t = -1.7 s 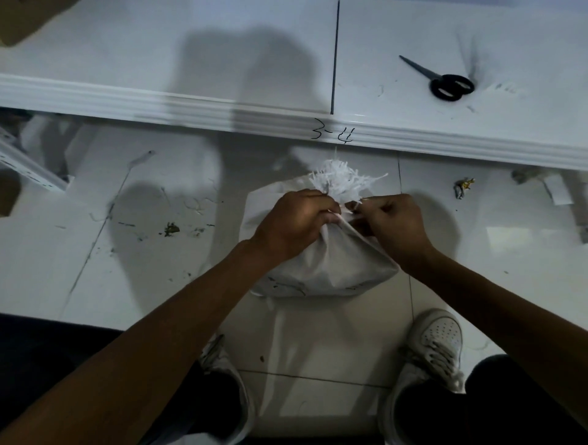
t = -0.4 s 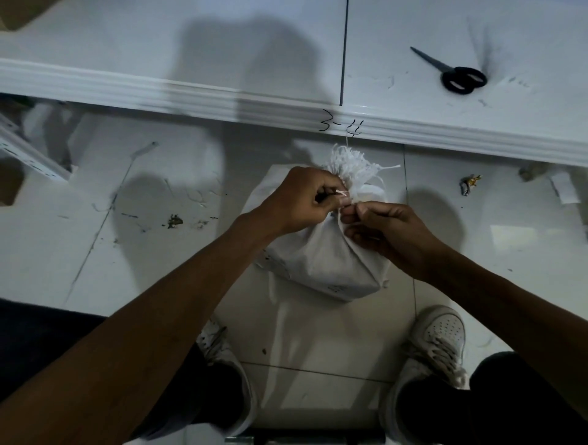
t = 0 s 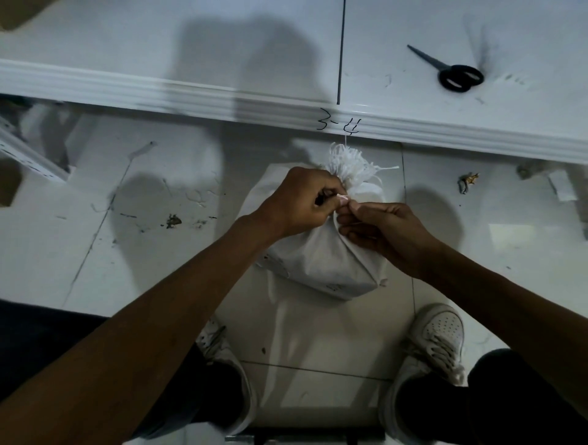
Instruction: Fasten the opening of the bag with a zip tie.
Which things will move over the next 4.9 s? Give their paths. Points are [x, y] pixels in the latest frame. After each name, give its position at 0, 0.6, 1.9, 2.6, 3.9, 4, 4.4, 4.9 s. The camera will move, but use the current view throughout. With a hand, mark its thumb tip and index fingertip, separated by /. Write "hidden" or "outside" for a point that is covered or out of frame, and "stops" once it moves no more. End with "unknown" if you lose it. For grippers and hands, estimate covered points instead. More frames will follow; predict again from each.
white zip tie: [342, 198] [340, 198] [340, 208] [332, 204] [330, 205] [329, 204] [329, 205] [328, 210]
left hand: [343, 196]/[342, 196] [344, 199]/[345, 193] [333, 198]/[320, 208] [314, 202]/[319, 197] [316, 194]/[304, 204] [317, 195]/[305, 203] [319, 196]/[310, 201] [321, 202]/[307, 206]
right hand: [351, 204]/[338, 210] [348, 204]/[337, 212] [347, 213]/[356, 229] [350, 215]/[355, 233] [340, 208]/[353, 219] [340, 208]/[353, 218] [337, 212]/[353, 223] [332, 214]/[350, 224]

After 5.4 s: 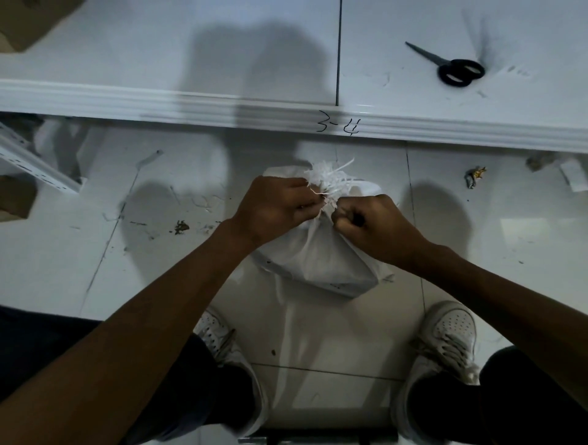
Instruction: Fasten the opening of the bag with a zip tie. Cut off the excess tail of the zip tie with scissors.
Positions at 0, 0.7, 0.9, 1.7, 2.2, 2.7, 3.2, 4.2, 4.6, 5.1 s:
white woven bag: [322, 244] [321, 245] [319, 240] [305, 241] [303, 250] [304, 238] [311, 211] [302, 201] [305, 197] [291, 192]
white zip tie: [328, 209] [334, 208] [333, 203] [335, 191] [333, 192] [330, 186] [352, 125] [326, 102] [332, 88] [342, 66]
black-handled scissors: [450, 66] [450, 66] [450, 66] [450, 66] [450, 66] [450, 66] [450, 66] [435, 60] [384, 80] [360, 79]
left hand: [321, 201]/[313, 202] [347, 214]/[337, 178] [345, 190]/[331, 187] [335, 169]/[316, 168] [322, 206]/[323, 183] [323, 186]/[321, 165] [340, 126]/[323, 120] [322, 106]/[320, 92] [343, 87]/[320, 92] [332, 52]/[309, 68]
right hand: [337, 215]/[349, 228] [343, 217]/[357, 229] [343, 217]/[357, 232] [333, 193]/[339, 192] [339, 195]/[339, 184] [331, 182]/[338, 178] [401, 96]/[391, 82] [430, 64]/[444, 82] [387, 81]/[407, 79] [370, 91]/[367, 97]

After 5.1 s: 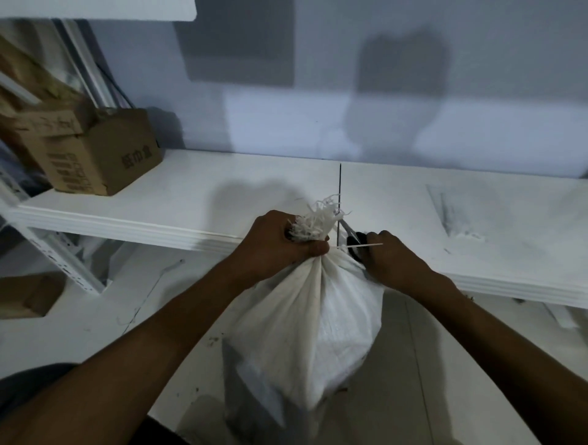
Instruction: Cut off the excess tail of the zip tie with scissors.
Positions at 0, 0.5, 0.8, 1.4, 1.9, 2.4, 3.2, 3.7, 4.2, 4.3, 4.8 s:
white woven bag: [301, 332] [296, 295] [288, 274] [283, 268] [278, 276] [277, 281] [281, 277] [292, 282] [298, 284] [295, 283] [294, 279]
white zip tie: [340, 247] [322, 175] [312, 151] [292, 139] [294, 145] [300, 148] [297, 137] [315, 142] [320, 145] stops
black-handled scissors: [354, 239] [372, 170] [367, 163] [375, 164] [328, 192] [338, 188] [339, 190] [334, 181] [335, 184] [335, 184] [332, 189]
left hand: [333, 245]/[318, 240] [305, 169]/[309, 171] [297, 137]/[303, 156] [275, 118]/[282, 155] [284, 122]/[286, 159] [292, 119]/[279, 168] [286, 111]/[276, 159] [302, 116]/[291, 165] [306, 121]/[288, 174] [310, 116]/[298, 173] [307, 123]/[275, 175]
right hand: [361, 248]/[359, 250] [358, 172]/[365, 220] [361, 163]/[378, 222] [360, 169]/[385, 224] [313, 209]/[368, 239] [325, 200]/[366, 248] [334, 196]/[366, 264] [310, 195]/[376, 247] [313, 206]/[369, 254] [310, 208]/[370, 255] [313, 208]/[363, 255]

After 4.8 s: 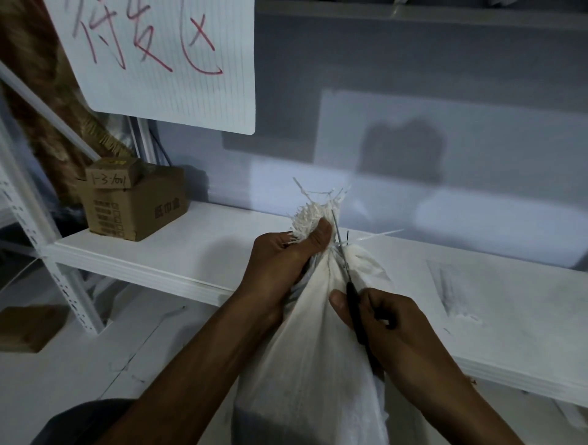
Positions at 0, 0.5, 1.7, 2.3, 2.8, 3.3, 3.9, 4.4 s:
white woven bag: [311, 353] [310, 352] [307, 345] [301, 340] [311, 339] [317, 334] [340, 323] [345, 322]
white zip tie: [338, 244] [334, 245] [331, 246] [313, 248] [322, 259] [318, 267] [332, 277] [337, 277]
black-handled scissors: [349, 283] [350, 282] [352, 287] [382, 288] [379, 286] [381, 304] [352, 286] [344, 286]
left hand: [331, 222]/[302, 260] [332, 222]/[305, 262] [328, 223]/[296, 261] [316, 218]/[295, 265] [322, 233]/[298, 264] [321, 242]/[302, 272] [338, 255]/[317, 281] [343, 260]/[332, 281]
right hand: [336, 301]/[372, 340] [341, 299]/[367, 344] [338, 300]/[367, 352] [379, 308]/[375, 341] [365, 295]/[374, 334] [380, 315]/[383, 330] [371, 313]/[368, 317] [374, 311]/[371, 310]

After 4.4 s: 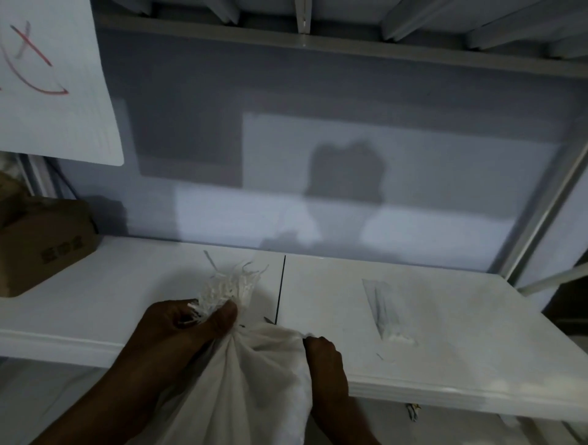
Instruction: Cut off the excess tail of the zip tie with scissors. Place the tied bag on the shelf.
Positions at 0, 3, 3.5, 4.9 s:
white woven bag: [241, 387] [113, 344] [87, 268] [99, 248]
white zip tie: [233, 329] [145, 185] [118, 141] hidden
black-handled scissors: [272, 322] hidden [294, 343] [294, 343]
left hand: [234, 310]/[232, 333] outside outside [23, 232]/[12, 220]
right hand: [303, 348]/[301, 347] [189, 410]/[226, 329] [135, 323]/[186, 267] [123, 268]/[162, 238]

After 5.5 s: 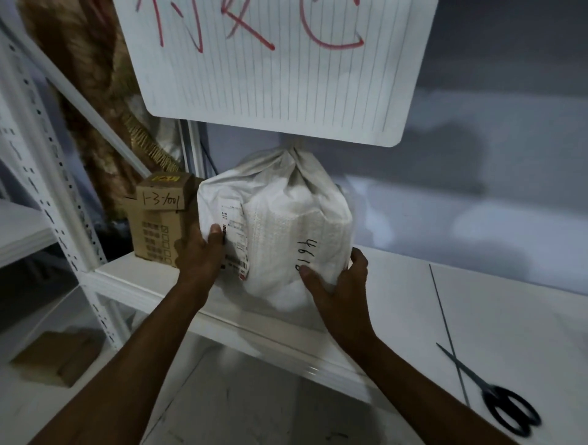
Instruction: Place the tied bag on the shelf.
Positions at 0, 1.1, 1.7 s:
white woven bag: [276, 234] [275, 239] [276, 247]
left hand: [214, 220]/[202, 212] [188, 236]/[182, 221] [173, 247]/[178, 237]
right hand: [299, 269]/[339, 244] [309, 296]/[347, 250] [429, 253]/[427, 246]

